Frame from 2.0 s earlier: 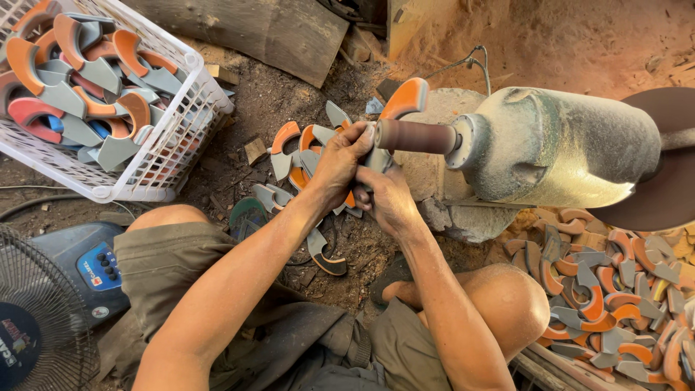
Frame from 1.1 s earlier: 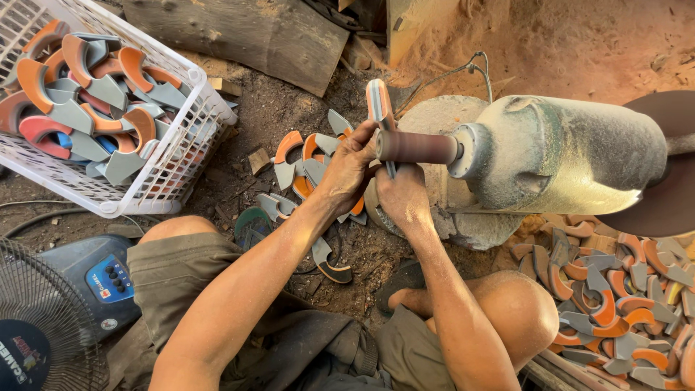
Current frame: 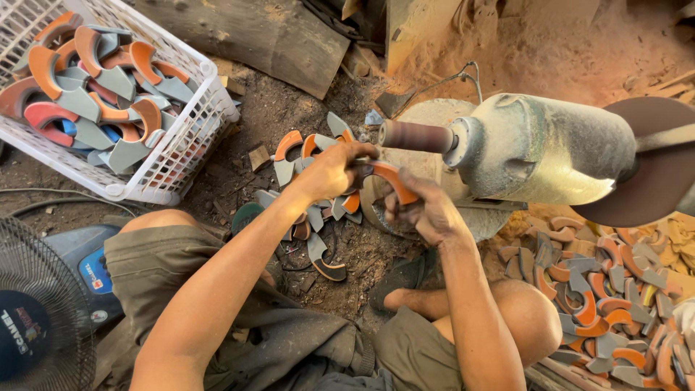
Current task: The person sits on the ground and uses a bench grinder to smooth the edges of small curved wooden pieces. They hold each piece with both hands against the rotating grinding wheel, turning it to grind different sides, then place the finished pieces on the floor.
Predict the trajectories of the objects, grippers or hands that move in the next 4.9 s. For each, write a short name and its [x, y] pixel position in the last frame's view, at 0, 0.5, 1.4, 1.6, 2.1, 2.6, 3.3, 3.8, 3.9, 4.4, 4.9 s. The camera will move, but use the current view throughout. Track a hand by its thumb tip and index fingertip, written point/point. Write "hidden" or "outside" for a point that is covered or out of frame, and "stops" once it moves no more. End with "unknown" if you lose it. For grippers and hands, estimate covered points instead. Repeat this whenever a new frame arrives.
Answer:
curved orange and gray wooden piece: [387, 175] [379, 169] [390, 150] [391, 150] [386, 171] [388, 154] [388, 173] [386, 168] [389, 159] [389, 169] [385, 184]
left hand: [365, 170]/[373, 156] [372, 141]/[377, 132] [379, 139]/[386, 112] [382, 138]/[391, 111] [377, 145]/[387, 130] [386, 124]/[390, 114] [384, 142]/[396, 130] [382, 133]/[397, 126] [389, 126]/[398, 116] [389, 131]/[405, 130] [381, 150]/[390, 137]
right hand: [405, 168]/[384, 181] [362, 189]/[367, 187] [371, 156]/[371, 167] [372, 156]/[374, 169] [364, 183]/[368, 195] [368, 166]/[373, 180] [369, 189]/[374, 201] [374, 182]/[379, 197] [377, 168]/[378, 180] [378, 185]/[380, 198] [368, 191]/[366, 195]

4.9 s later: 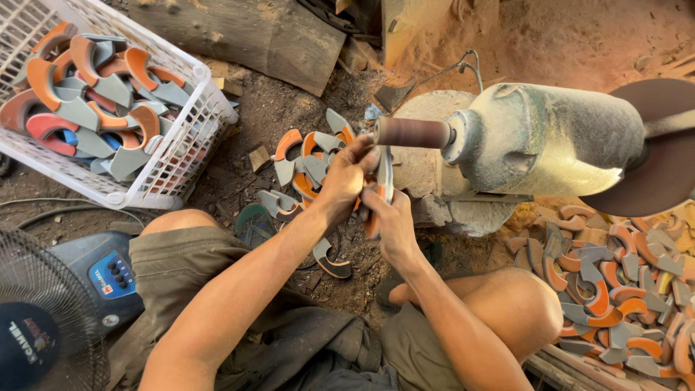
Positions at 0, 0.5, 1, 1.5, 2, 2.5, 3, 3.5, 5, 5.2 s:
curved orange and gray wooden piece: [383, 187] [382, 155] [382, 197] [377, 186] [379, 153] [376, 170] [378, 197] [379, 191] [385, 209] [383, 190]
left hand: [378, 152]/[387, 138] [373, 123]/[379, 110] [374, 164]/[380, 153] [371, 139]/[386, 139] [376, 109]/[388, 111] [377, 126]/[388, 128] [375, 149]/[390, 152] [367, 146]/[394, 149] [377, 166]/[381, 157] [374, 156]/[378, 142]
right hand: [366, 195]/[364, 199] [364, 165]/[362, 169] [361, 203]/[361, 205] [383, 166]/[373, 175] [389, 133]/[375, 146] [380, 156]/[373, 164] [391, 171]/[378, 193] [393, 167]/[378, 178] [392, 181]/[372, 201] [382, 180]/[375, 189]

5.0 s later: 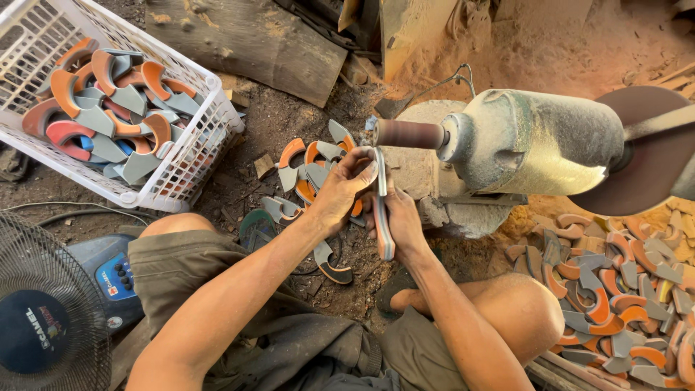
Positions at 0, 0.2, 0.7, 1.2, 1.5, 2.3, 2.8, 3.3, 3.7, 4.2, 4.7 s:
curved orange and gray wooden piece: [381, 201] [380, 186] [378, 159] [371, 181] [356, 191] [165, 105] stops
curved orange and gray wooden piece: hidden hidden hidden hidden hidden hidden [359, 202] [382, 186] [384, 180] stops
left hand: [375, 165]/[379, 158] [372, 157]/[377, 145] [374, 119]/[381, 113] [370, 146]/[379, 134] [364, 169]/[373, 156] [323, 152]/[317, 135] [363, 187]/[365, 163] [375, 159]/[385, 156] [375, 161]/[383, 153] [376, 154]/[390, 153] [375, 151]/[390, 151]
right hand: [390, 181]/[371, 200] [381, 181]/[374, 189] [384, 136]/[373, 149] [369, 176]/[363, 186] [355, 191]/[345, 193] [297, 218]/[309, 218] [371, 190]/[375, 177] [360, 205]/[365, 209] [367, 197]/[370, 196] stops

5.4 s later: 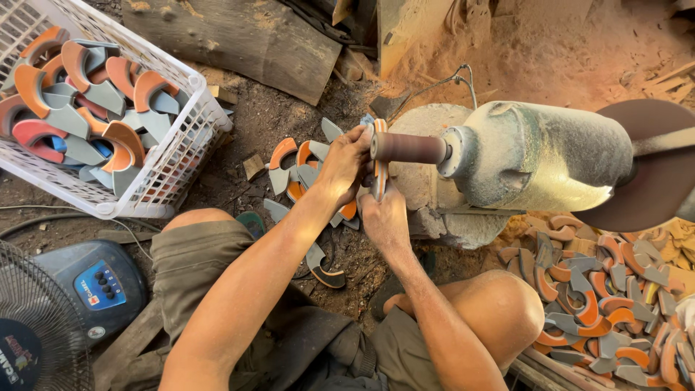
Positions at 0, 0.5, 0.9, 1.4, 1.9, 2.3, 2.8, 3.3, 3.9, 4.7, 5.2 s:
curved orange and gray wooden piece: [380, 168] [387, 126] [384, 159] [382, 189] [386, 202] [381, 193] [375, 179] [383, 126] [377, 175] [380, 197] [374, 174]
left hand: [374, 127]/[382, 132] [373, 101]/[385, 106] [374, 116]/[386, 120] [374, 151]/[388, 151] [385, 177]/[394, 171] [378, 168]/[390, 160] [369, 135]/[375, 137] [371, 93]/[376, 104] [368, 133]/[376, 138] [378, 167]/[381, 161] [366, 133]/[372, 138]
right hand: [369, 199]/[369, 201] [374, 166]/[377, 175] [370, 186]/[371, 193] [365, 212]/[368, 219] [357, 219]/[355, 216] [341, 208]/[339, 203] [351, 201]/[346, 198] [362, 165]/[359, 149] [352, 200]/[346, 190] [325, 215]/[323, 199] [336, 200]/[333, 183]

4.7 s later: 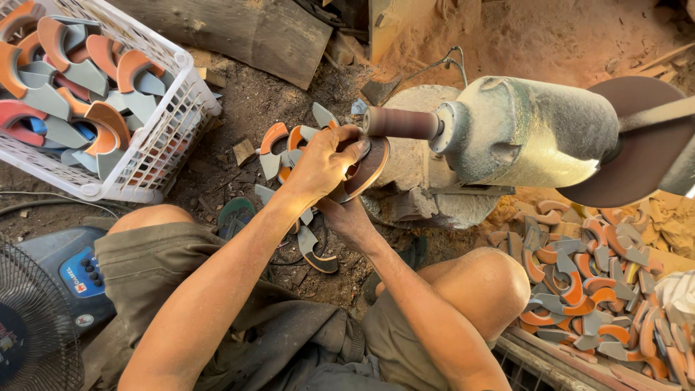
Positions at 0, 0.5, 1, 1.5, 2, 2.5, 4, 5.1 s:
curved orange and gray wooden piece: [369, 176] [363, 152] [367, 111] [364, 135] [366, 175] [369, 184] [375, 166] [378, 147]
left hand: [366, 144]/[370, 139] [355, 110]/[361, 117] [356, 79]/[361, 90] [359, 94]/[363, 102] [363, 141]/[368, 144] [354, 149]/[368, 141] [360, 115]/[372, 114] [363, 93]/[376, 90]
right hand: [314, 195]/[312, 179] [325, 178]/[322, 162] [338, 150]/[332, 141] [332, 163]/[325, 155] [315, 197]/[314, 179] [384, 191]/[371, 191] [394, 163]/[384, 182] [395, 143]/[382, 160]

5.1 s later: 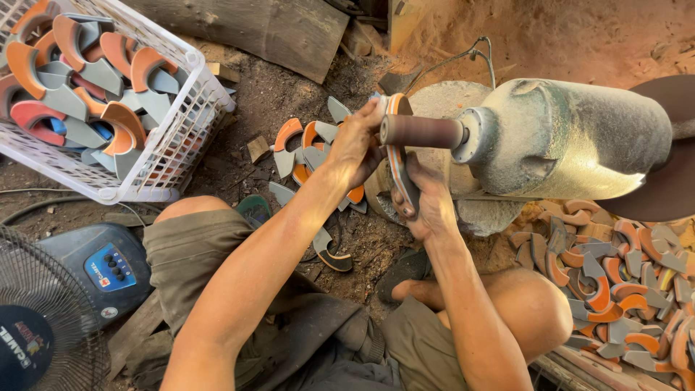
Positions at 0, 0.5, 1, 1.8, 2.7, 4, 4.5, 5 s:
curved orange and gray wooden piece: [396, 159] [394, 189] [394, 192] [393, 141] [393, 192] [386, 189] [387, 175] [388, 191]
left hand: [381, 103]/[394, 99] [377, 147]/[395, 144] [377, 155]/[396, 147] [380, 86]/[383, 90] [383, 155]/[396, 146] [383, 138]/[398, 135] [383, 122]/[398, 123] [383, 141]/[400, 142]
right hand: [415, 155]/[400, 172] [416, 191]/[403, 207] [414, 197]/[398, 206] [398, 141]/[388, 151] [409, 196]/[390, 214] [398, 156]/[382, 178] [398, 139]/[384, 163] [404, 160]/[384, 178]

